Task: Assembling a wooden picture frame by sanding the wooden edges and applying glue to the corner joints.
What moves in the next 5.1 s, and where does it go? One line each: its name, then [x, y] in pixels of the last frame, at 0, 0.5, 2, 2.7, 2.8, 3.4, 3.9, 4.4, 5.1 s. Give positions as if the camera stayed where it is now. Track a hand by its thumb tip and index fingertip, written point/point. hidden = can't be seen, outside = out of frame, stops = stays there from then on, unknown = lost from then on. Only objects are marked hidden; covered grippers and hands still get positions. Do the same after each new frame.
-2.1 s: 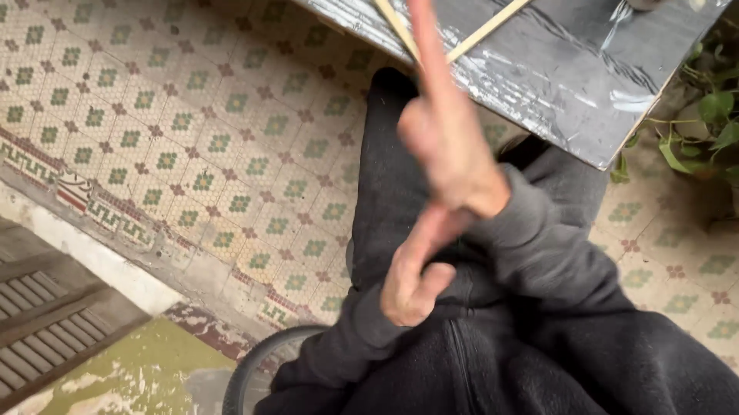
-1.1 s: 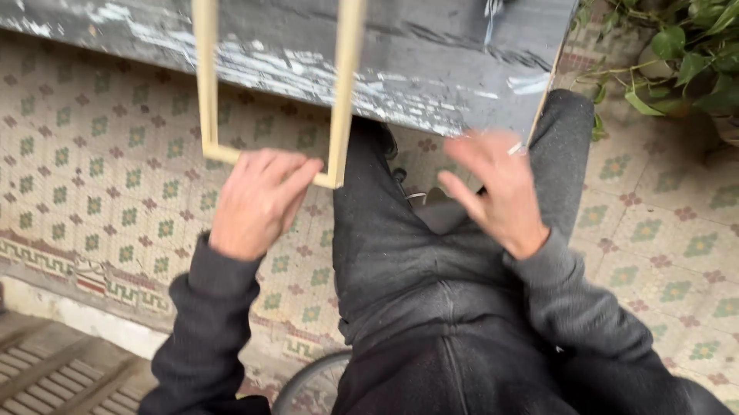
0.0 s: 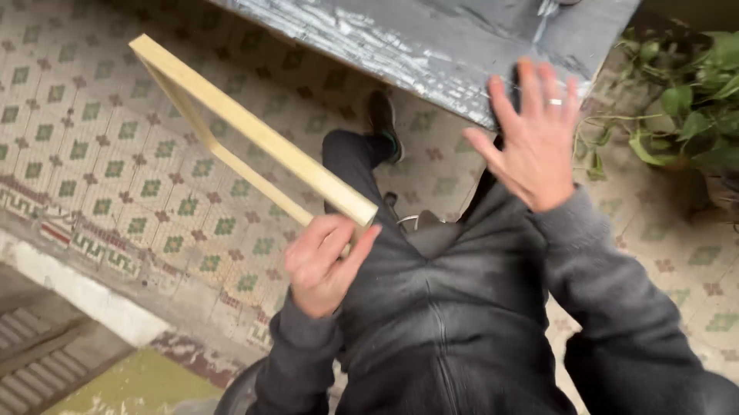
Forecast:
light wooden picture frame: [248, 150] [240, 149] [281, 151] [291, 152] [287, 152] [334, 179] [332, 204] [340, 204] [354, 203]
left hand: [372, 222]/[353, 222] [400, 208]/[393, 198] [432, 222]/[422, 209] [428, 223]/[423, 214] [412, 213]/[395, 200] [401, 220]/[388, 199] [421, 227]/[403, 167] [430, 238]/[411, 179] [438, 249]/[427, 191]
right hand: [456, 132]/[479, 81] [444, 225]/[453, 187] [455, 290]/[462, 197] [481, 302]/[463, 219] [465, 280]/[471, 187] [421, 211]/[482, 144] [422, 269]/[441, 185] [464, 319]/[456, 216] [489, 342]/[449, 239]

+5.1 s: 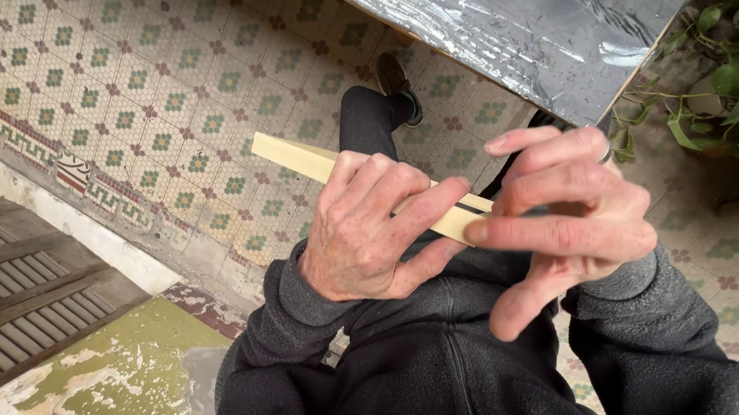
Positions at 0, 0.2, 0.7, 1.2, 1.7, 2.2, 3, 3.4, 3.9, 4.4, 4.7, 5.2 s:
light wooden picture frame: [387, 188] [383, 181] [380, 186] [378, 187] [387, 162] [376, 170] [356, 195] [351, 192] [345, 177] [287, 192] [286, 183] [315, 170]
left hand: [465, 242]/[461, 178] [462, 229]/[458, 169] [457, 225]/[449, 169] [460, 229]/[453, 171] [205, 151]/[227, 126] [318, 188]/[292, 143] [475, 234]/[474, 153] [476, 229]/[480, 152] [406, 193]/[428, 133] [347, 188]/[354, 138] [348, 182]/[355, 136] [390, 185]/[395, 127]
right hand: [511, 350]/[481, 234] [532, 360]/[498, 254] [471, 337]/[472, 229] [518, 373]/[473, 244] [521, 228]/[642, 128] [463, 225]/[549, 161] [485, 306]/[495, 215] [524, 331]/[519, 214] outside outside outside outside

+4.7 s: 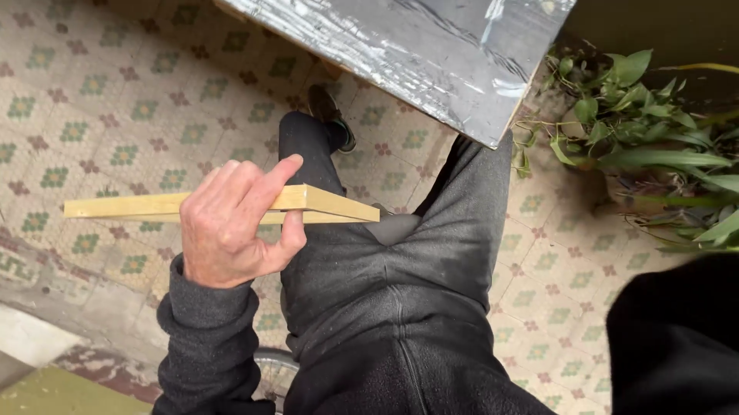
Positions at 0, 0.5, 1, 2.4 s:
light wooden picture frame: [225, 207] [255, 192] [309, 190] [301, 197]
white glue bottle with brown nozzle: [639, 119] [647, 193] [606, 155] [580, 159]
left hand: [288, 204]/[293, 160] [329, 203]/[330, 150] [420, 205]/[418, 153] [431, 212]/[425, 160]
right hand: [655, 155]/[704, 123] [646, 172]/[664, 164] [677, 186]/[628, 122] [650, 170]/[614, 113]

